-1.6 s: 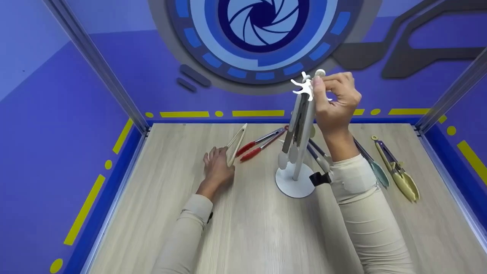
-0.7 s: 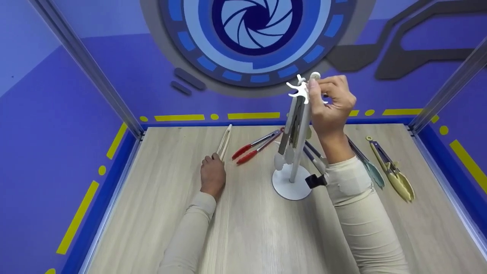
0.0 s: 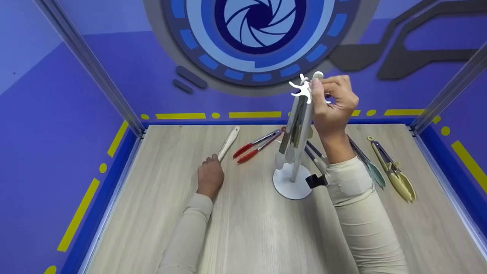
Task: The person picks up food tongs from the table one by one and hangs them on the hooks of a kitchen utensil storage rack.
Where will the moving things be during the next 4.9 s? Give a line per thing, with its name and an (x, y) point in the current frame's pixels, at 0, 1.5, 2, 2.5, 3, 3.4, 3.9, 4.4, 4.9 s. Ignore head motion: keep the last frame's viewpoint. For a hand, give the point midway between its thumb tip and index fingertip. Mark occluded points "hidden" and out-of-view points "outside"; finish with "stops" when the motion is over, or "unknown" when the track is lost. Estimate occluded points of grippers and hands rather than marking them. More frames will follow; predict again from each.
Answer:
cream white tongs: (227, 145) (229, 149) (224, 145) (229, 138) (241, 131) (251, 125) (264, 119) (270, 112) (274, 109)
left hand: (219, 166) (225, 170) (223, 169) (232, 165) (246, 160) (255, 157) (266, 153) (273, 147) (275, 146)

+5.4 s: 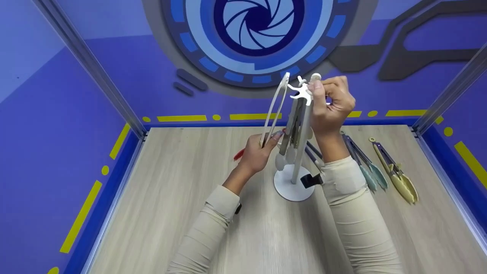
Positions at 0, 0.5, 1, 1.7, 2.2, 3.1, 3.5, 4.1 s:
cream white tongs: (274, 111) (277, 113) (279, 114) (283, 117) (285, 118) (287, 118) (287, 118) (282, 118)
left hand: (276, 147) (278, 148) (279, 150) (287, 153) (291, 152) (295, 153) (299, 154) (287, 147)

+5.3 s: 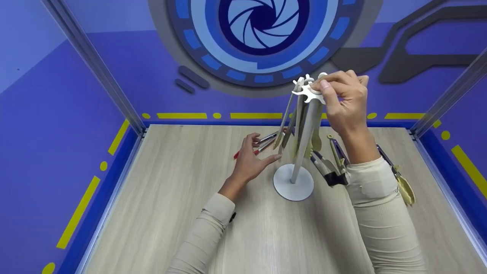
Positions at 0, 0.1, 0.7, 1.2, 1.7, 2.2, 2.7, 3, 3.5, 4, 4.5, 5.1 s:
red and steel tongs: (263, 142) (263, 142) (263, 142) (261, 141) (263, 139) (265, 137) (265, 137) (265, 135) (266, 131) (266, 129) (261, 122) (270, 116)
left hand: (272, 148) (268, 149) (256, 159) (256, 159) (262, 150) (258, 151) (258, 151) (256, 149) stops

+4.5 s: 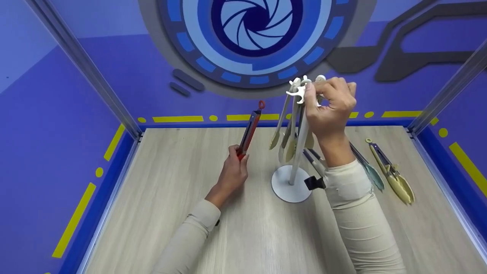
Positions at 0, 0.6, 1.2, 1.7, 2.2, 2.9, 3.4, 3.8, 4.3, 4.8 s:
red and steel tongs: (249, 133) (250, 131) (260, 127) (266, 126) (268, 126) (277, 131) (288, 132) (293, 132) (289, 135) (287, 137)
left hand: (248, 154) (250, 153) (258, 151) (261, 150) (264, 150) (276, 155) (289, 157) (296, 157) (292, 158) (287, 158)

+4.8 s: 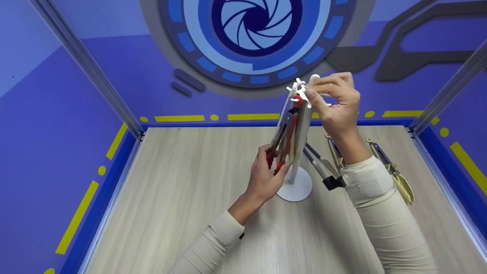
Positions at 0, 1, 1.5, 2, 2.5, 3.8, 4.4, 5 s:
red and steel tongs: (285, 135) (295, 158) stops
left hand: (286, 157) (272, 161) (255, 155) (290, 119) (320, 108) (318, 99) stops
right hand: (308, 94) (347, 127) (347, 148) (349, 158) (352, 159) (319, 158) stops

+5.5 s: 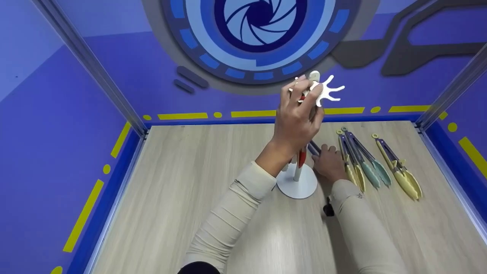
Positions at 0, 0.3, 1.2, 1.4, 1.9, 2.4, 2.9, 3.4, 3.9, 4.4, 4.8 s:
navy and gray tongs: (315, 150) (314, 150) (323, 142) (329, 136) (328, 122) (331, 101) (334, 89) (328, 93) (328, 100) stops
right hand: (321, 155) (321, 155) (331, 153) (335, 150) (331, 140) (331, 126) (331, 121) (329, 121) (331, 124) (328, 128) (323, 133)

